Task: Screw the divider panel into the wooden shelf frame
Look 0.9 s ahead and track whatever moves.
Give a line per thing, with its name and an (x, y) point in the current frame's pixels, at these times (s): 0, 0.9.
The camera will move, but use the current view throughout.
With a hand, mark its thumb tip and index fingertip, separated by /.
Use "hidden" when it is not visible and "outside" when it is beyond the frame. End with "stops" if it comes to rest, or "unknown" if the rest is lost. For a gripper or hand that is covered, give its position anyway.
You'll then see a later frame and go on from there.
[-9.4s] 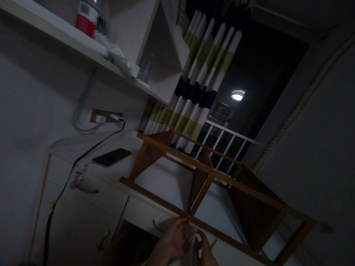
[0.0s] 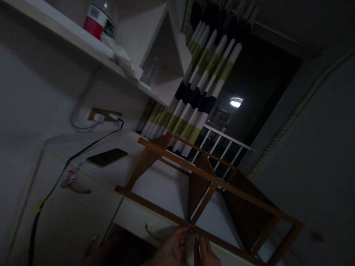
small metal hex key: (194, 234) (203, 250)
right hand: (201, 243)/(196, 234) (194, 251)/(188, 248)

